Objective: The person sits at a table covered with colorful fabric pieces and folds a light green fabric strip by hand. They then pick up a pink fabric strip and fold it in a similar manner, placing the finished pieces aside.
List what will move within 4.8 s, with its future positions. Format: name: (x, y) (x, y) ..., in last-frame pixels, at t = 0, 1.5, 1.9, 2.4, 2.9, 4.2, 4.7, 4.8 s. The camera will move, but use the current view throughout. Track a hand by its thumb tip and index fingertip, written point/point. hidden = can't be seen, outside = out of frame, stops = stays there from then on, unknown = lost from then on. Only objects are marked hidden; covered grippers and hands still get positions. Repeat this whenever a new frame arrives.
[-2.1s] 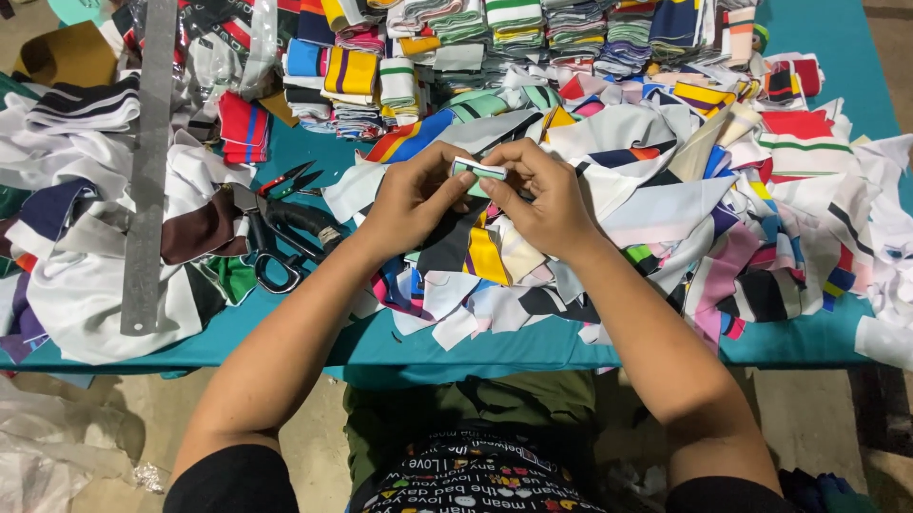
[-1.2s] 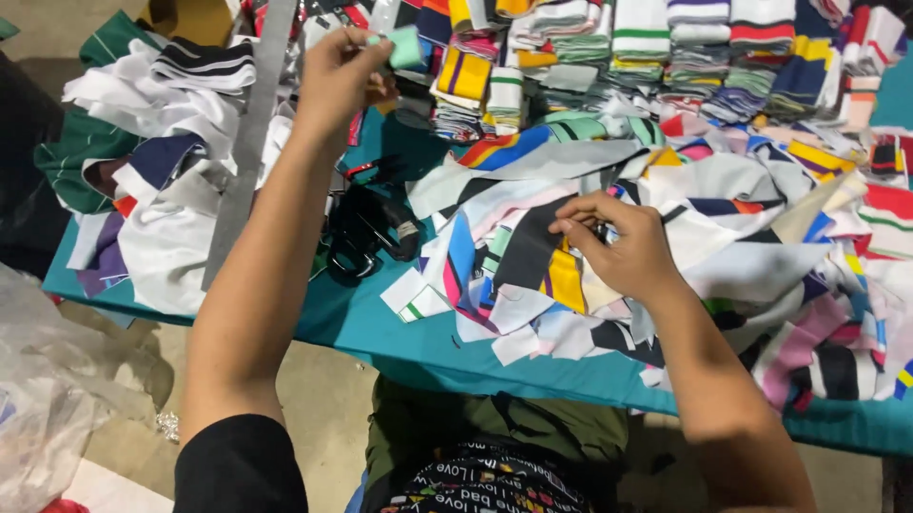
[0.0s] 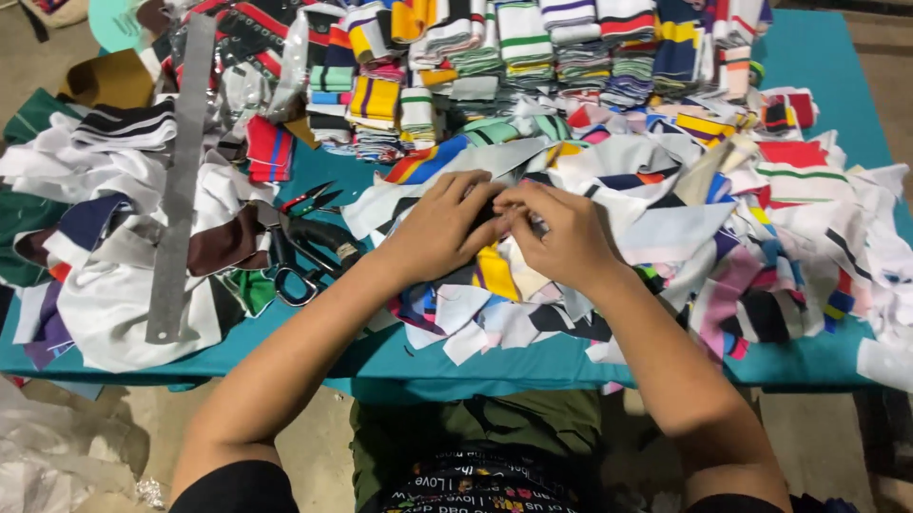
pink and white fabric strip: (723, 296) (723, 296) (723, 296) (723, 296) (713, 326) (451, 275) (555, 195) (559, 199)
left hand: (499, 224)/(502, 190) (597, 258)/(615, 140) (604, 193)/(614, 158) (710, 267)/(723, 238) (730, 259)/(749, 237) (515, 246)/(505, 242) (514, 230)/(505, 232) (517, 219)/(511, 225)
right hand: (518, 210)/(499, 204) (596, 162)/(590, 134) (676, 229)/(701, 191) (706, 363)/(742, 355) (725, 309)/(710, 314) (410, 265)/(411, 285) (590, 129)/(592, 148) (579, 137)/(582, 160)

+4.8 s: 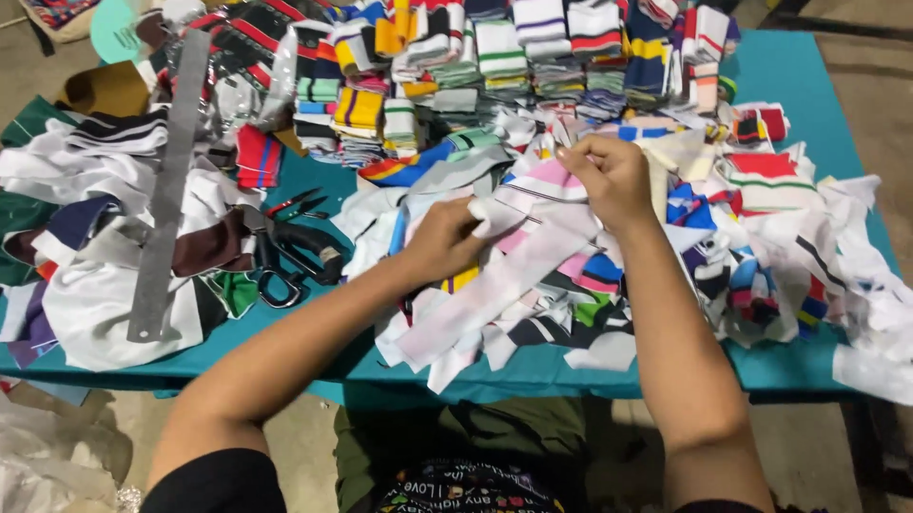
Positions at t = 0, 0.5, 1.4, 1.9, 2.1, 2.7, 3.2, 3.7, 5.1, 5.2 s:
pink and white fabric strip: (539, 207) (515, 208) (488, 208) (540, 195) (535, 194) (508, 216) (506, 231) (462, 200) (468, 356) (499, 361)
left hand: (499, 226)/(494, 231) (461, 179)/(482, 185) (444, 185)/(456, 170) (518, 283)/(517, 281) (532, 292)/(539, 285) (492, 220)/(489, 186) (477, 274)/(536, 260) (477, 217)/(442, 146) (395, 254)/(415, 245) (442, 287)/(449, 279)
right hand: (557, 147)/(560, 169) (561, 149)/(564, 172) (515, 174)/(500, 162) (560, 150)/(553, 132) (546, 152)/(537, 137) (523, 167)/(504, 161) (473, 211)/(466, 200) (479, 232)/(503, 250) (525, 422)/(512, 393) (551, 412)/(533, 382)

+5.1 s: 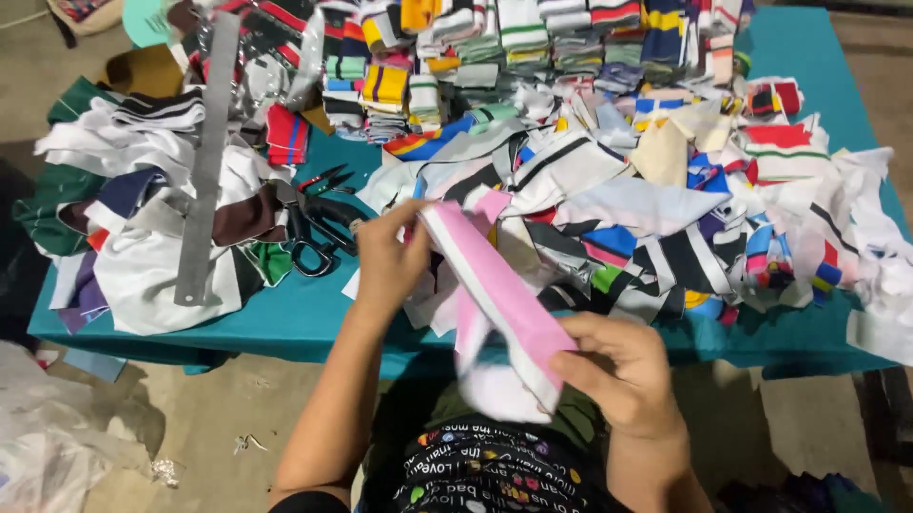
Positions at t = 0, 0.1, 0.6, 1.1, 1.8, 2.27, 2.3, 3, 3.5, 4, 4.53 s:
pink and white fabric strip: (496, 302) (525, 308) (535, 314) (520, 297) (517, 289) (523, 271) (521, 271) (477, 249) (455, 263) (487, 265) (503, 255)
left hand: (422, 216)/(441, 208) (465, 249)/(472, 241) (522, 304)/(503, 265) (504, 257)/(510, 252) (519, 281)/(533, 274) (528, 270)/(549, 233) (528, 270)/(548, 230) (459, 190)/(470, 154) (404, 183)/(404, 162) (506, 295)/(510, 243) (479, 243)/(494, 227)
right hand: (552, 359)/(538, 336) (576, 352)/(558, 326) (580, 287)/(569, 222) (543, 310)/(551, 239) (522, 309)/(527, 270) (513, 303)/(505, 317) (514, 304)/(504, 321) (512, 322)/(499, 318) (516, 322)/(507, 328) (527, 276)/(509, 275) (644, 263)/(632, 246)

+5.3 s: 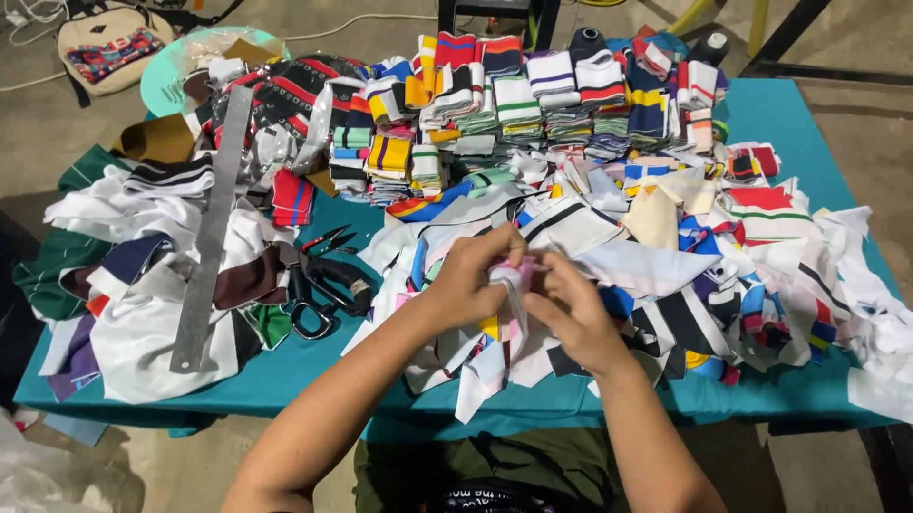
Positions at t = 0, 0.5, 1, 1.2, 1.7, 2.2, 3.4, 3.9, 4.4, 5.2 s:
pink and white fabric strip: (511, 289) (489, 284) (515, 275) (515, 266) (509, 264) (500, 261) (517, 234) (507, 237) (500, 232) (501, 231)
left hand: (501, 285)/(514, 269) (481, 248)/(484, 236) (503, 238)/(490, 241) (503, 239)/(492, 245) (487, 232)/(496, 234) (468, 228)/(492, 197) (499, 231)/(509, 221) (505, 238)/(503, 221) (499, 224)/(502, 216) (480, 211)/(490, 204)
right hand: (517, 296)/(512, 259) (589, 278)/(586, 255) (541, 307)/(535, 288) (576, 279)/(575, 247) (598, 255)/(577, 244) (547, 221)/(539, 177) (510, 220)/(506, 222) (519, 221)/(511, 226) (502, 242)/(500, 225) (520, 219)/(511, 217)

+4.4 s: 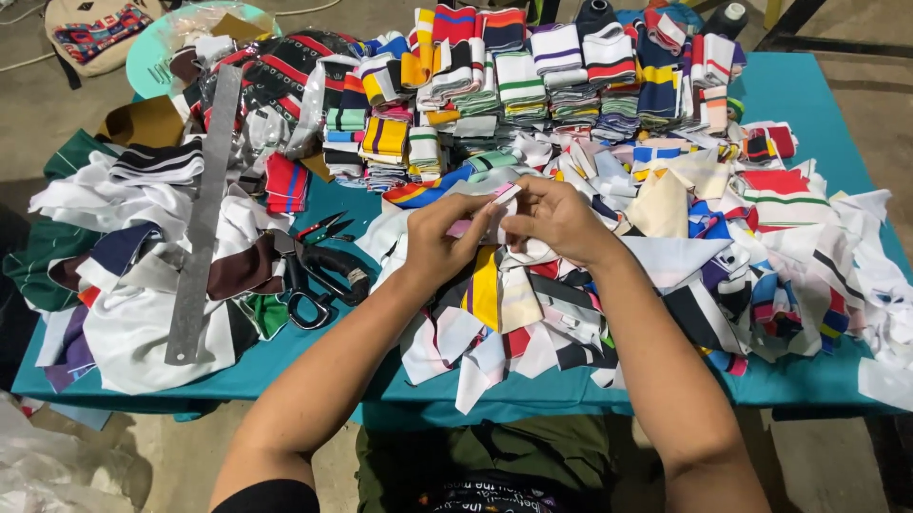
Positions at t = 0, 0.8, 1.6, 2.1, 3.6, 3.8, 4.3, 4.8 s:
pink and white fabric strip: (496, 217) (497, 216) (507, 227) (504, 231) (508, 217) (511, 226) (518, 226) (513, 219)
left hand: (495, 208)/(498, 200) (475, 194)/(485, 187) (480, 209)/(490, 195) (485, 205)/(494, 194) (474, 200)/(488, 184) (469, 195)/(484, 178) (504, 226)/(497, 226) (489, 196)/(501, 190)
right hand: (499, 226)/(497, 209) (517, 203)/(508, 200) (539, 219)/(514, 210) (513, 240)/(498, 211) (531, 216)/(518, 209) (530, 227)/(521, 218) (522, 215)/(508, 219) (506, 210)/(497, 208)

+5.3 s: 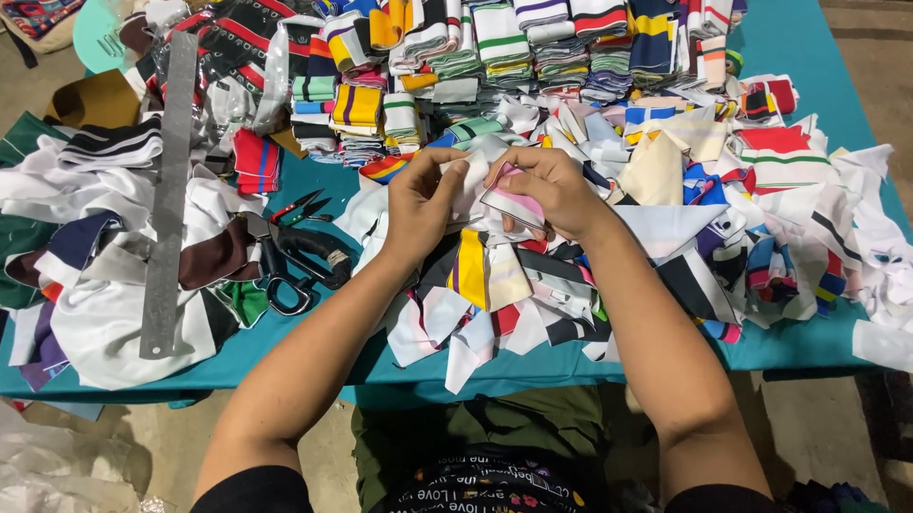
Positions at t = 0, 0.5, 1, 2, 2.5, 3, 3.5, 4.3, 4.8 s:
pink and white fabric strip: (502, 197) (490, 202) (495, 204) (497, 198) (496, 196) (497, 195) (491, 195) (391, 192) (392, 190)
left hand: (459, 164)/(468, 153) (458, 160)/(466, 155) (472, 172)/(474, 166) (472, 173)/(472, 167) (489, 176)/(487, 155) (485, 185)/(487, 161) (476, 171)/(482, 151) (301, 103)/(307, 97) (189, 112)/(182, 112)
right hand: (498, 180)/(485, 180) (495, 191)/(489, 188) (487, 194)/(487, 179) (484, 176)/(490, 181) (484, 170)/(488, 182) (483, 165)/(496, 189) (485, 164)/(488, 189) (435, 269)/(426, 260) (583, 257)/(562, 255)

